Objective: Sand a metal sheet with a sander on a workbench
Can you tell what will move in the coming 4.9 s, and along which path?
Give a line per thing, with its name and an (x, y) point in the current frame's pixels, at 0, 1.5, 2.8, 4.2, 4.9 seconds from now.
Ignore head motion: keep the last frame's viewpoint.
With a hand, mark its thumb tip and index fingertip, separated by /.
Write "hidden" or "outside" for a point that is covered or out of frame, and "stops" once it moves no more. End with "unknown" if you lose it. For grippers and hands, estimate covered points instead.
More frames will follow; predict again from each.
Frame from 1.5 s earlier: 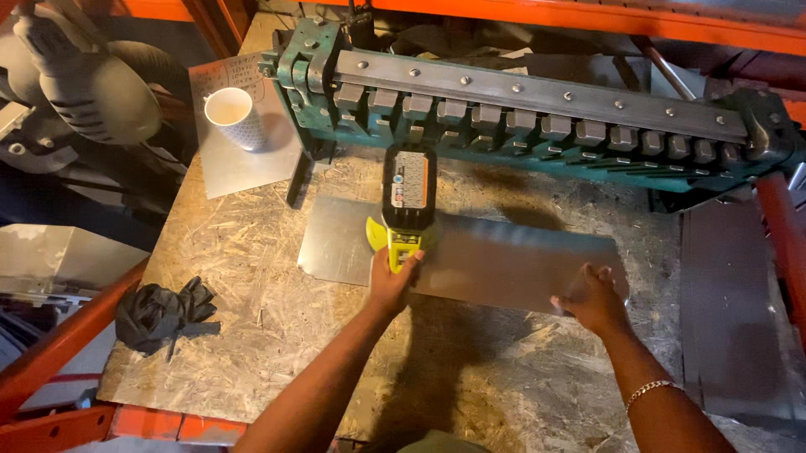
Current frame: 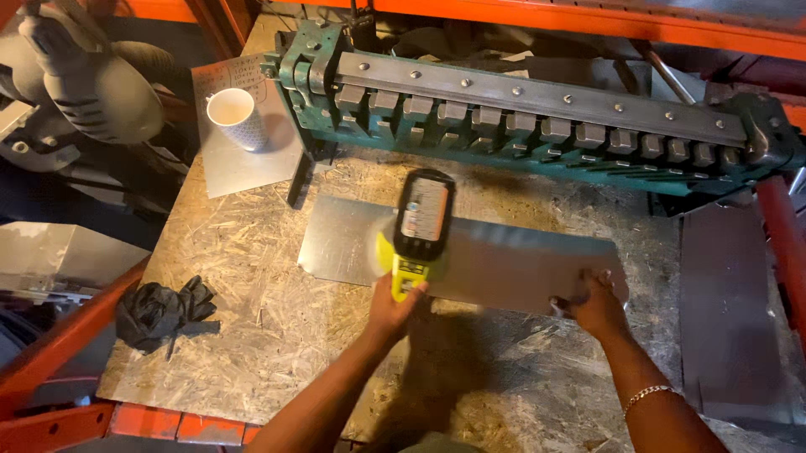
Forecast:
yellow-green cordless sander: (417, 237) (428, 251) (468, 239) (375, 212) (458, 231)
left hand: (428, 284)/(420, 288) (436, 308)/(429, 310) (483, 290)/(472, 290) (392, 251)/(385, 261) (470, 276)/(459, 280)

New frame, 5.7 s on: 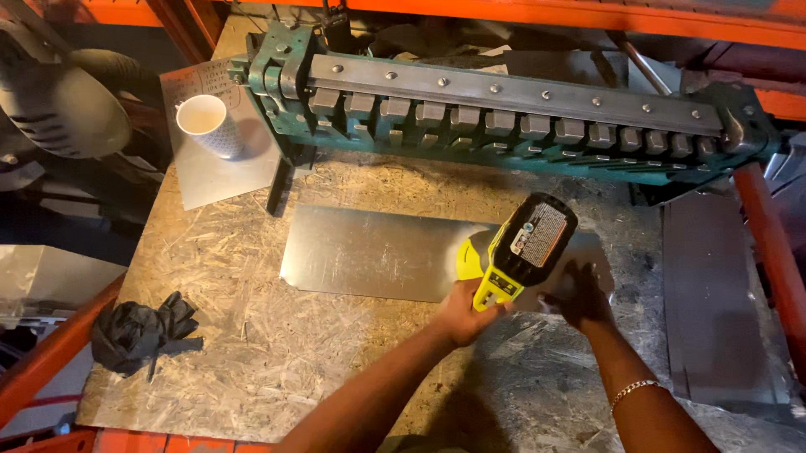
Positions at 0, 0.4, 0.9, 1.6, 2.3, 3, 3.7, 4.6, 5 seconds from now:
yellow-green cordless sander: (516, 254) (488, 234) (402, 225) (325, 226) (415, 227) (471, 240) (426, 249) (587, 253) (619, 255)
left hand: (510, 313)/(503, 308) (488, 284)/(480, 283) (410, 272)/(400, 276) (342, 266)/(339, 273) (434, 273)/(423, 280) (365, 243)/(358, 226) (344, 260)/(317, 231) stops
right hand: (541, 296)/(565, 268) (539, 296)/(567, 262) (535, 297)/(567, 263) (538, 296)/(570, 260) (531, 299)/(562, 260) (481, 261)/(483, 270) (440, 272)/(444, 295) (611, 267)/(589, 297) (635, 264)/(615, 292)

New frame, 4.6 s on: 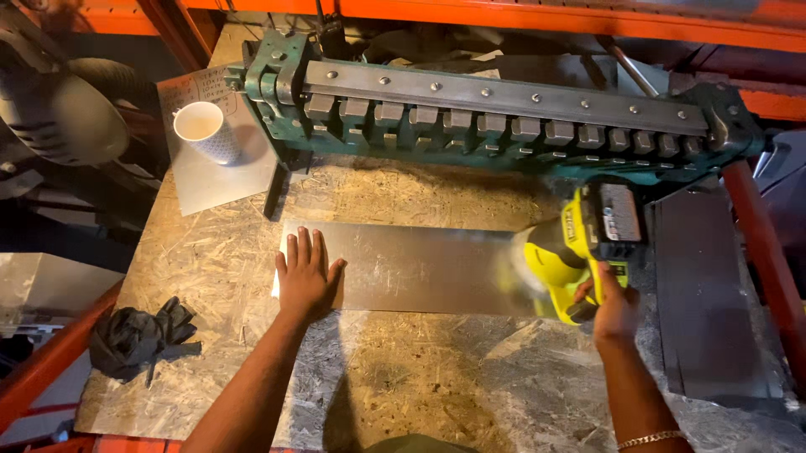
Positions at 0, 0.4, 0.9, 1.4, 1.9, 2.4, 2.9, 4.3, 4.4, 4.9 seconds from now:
yellow-green cordless sander: (579, 249) (611, 251) (527, 250) (448, 247) (502, 246) (577, 255) (596, 259) (449, 260) (459, 261) (536, 258)
right hand: (603, 263)/(583, 293) (626, 259)/(607, 287) (537, 262)/(542, 274) (453, 269)/(453, 291) (516, 267)/(508, 286) (595, 270)/(577, 298) (609, 268)/(595, 296) (460, 286)/(461, 312) (466, 287)/(467, 312) (552, 278)/(549, 291)

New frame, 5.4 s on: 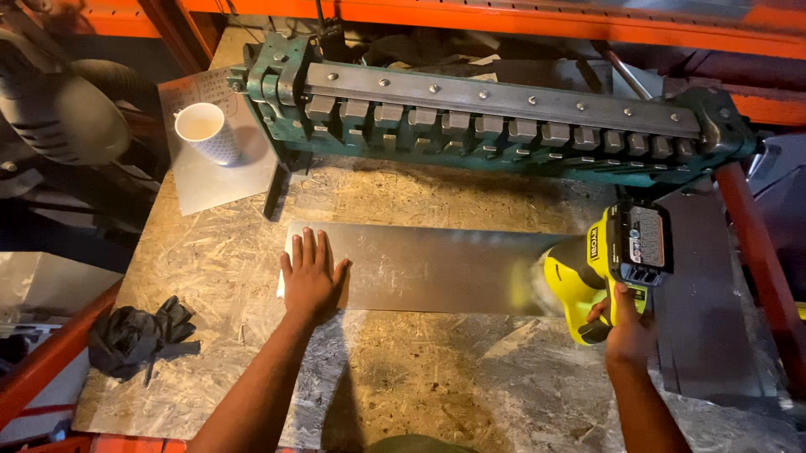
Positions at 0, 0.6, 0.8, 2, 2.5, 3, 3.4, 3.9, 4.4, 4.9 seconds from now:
yellow-green cordless sander: (607, 268) (579, 273) (556, 275) (451, 280) (573, 277) (620, 286) (602, 295) (472, 285) (379, 316) (199, 265)
left hand: (350, 259)/(322, 233) (347, 261)/(321, 231) (347, 261)/(320, 231) (345, 262)/(318, 233) (347, 261)/(320, 232) (347, 262)/(320, 233) (341, 260)/(320, 231) (459, 345)/(412, 261) (399, 341)/(327, 290) (327, 372)/(299, 340)
right hand: (625, 281)/(605, 307) (583, 295)/(564, 323) (561, 299)/(549, 310) (474, 316)/(474, 333) (593, 303)/(575, 325) (641, 308)/(619, 334) (645, 325)/(620, 324) (509, 334)/(494, 327) (418, 370)/(424, 364) (492, 301)/(479, 299)

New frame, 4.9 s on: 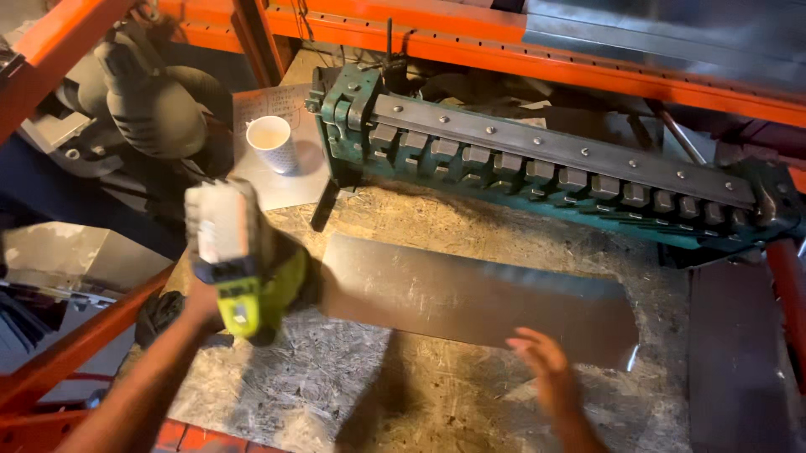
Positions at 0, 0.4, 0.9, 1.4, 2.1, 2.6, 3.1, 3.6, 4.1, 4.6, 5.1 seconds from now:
yellow-green cordless sander: (246, 264) (202, 222) (218, 207) (228, 256) (228, 247) stops
long rectangular metal sheet: (476, 299) (476, 299) (476, 299) (476, 299) (476, 299) (477, 302) (481, 309) (490, 315) (499, 295) (491, 303) (474, 333)
left hand: (349, 388)/(326, 352) (279, 356)/(259, 321) (251, 346)/(230, 310) (188, 247)/(167, 207) (113, 257)/(100, 219) (322, 309)/(311, 297) (314, 290)/(319, 291) (310, 296)/(309, 291) (349, 239)/(338, 206) (337, 244)/(326, 241) (334, 271)/(322, 272)
right hand: (525, 346)/(510, 341) (603, 353)/(606, 346) (592, 348)/(594, 342) (632, 355)/(640, 354) (614, 341)/(639, 336) (628, 338)/(644, 337) (652, 355)/(650, 356) (663, 374)/(674, 367) (669, 375)/(666, 357) (711, 369)/(675, 360) (649, 364)/(646, 366)

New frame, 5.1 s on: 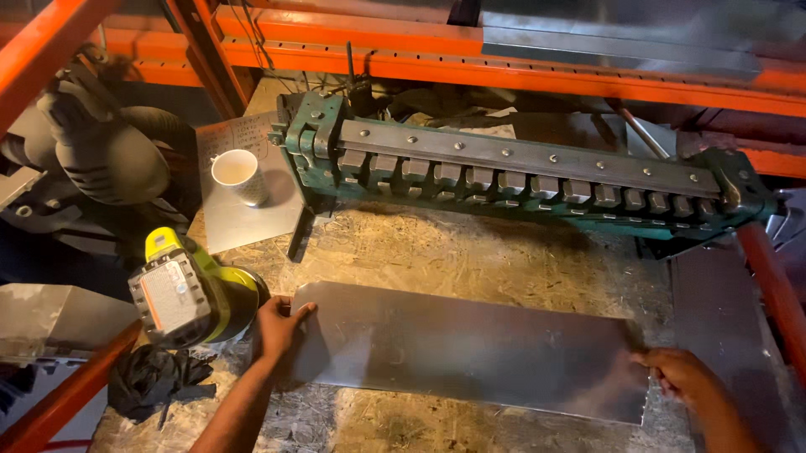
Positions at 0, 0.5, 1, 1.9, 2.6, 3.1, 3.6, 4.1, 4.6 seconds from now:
yellow-green cordless sander: (195, 292) (195, 292) (195, 292) (195, 292) (195, 292) (195, 292) (189, 293) (235, 266) (409, 277)
left hand: (313, 304)/(300, 306) (327, 309)/(303, 294) (383, 337)/(353, 298) (385, 331)/(354, 292) (123, 315)/(160, 308) (131, 343)/(67, 365) (197, 332)/(194, 341) (158, 304)/(207, 298) (304, 304)/(342, 325)
right hand: (638, 359)/(635, 361) (624, 337)/(642, 325) (539, 355)/(579, 335) (532, 373)/(561, 338) (512, 380)/(511, 359) (539, 371)/(537, 359) (482, 366)/(479, 360) (364, 362)/(348, 362) (429, 362)/(417, 346)

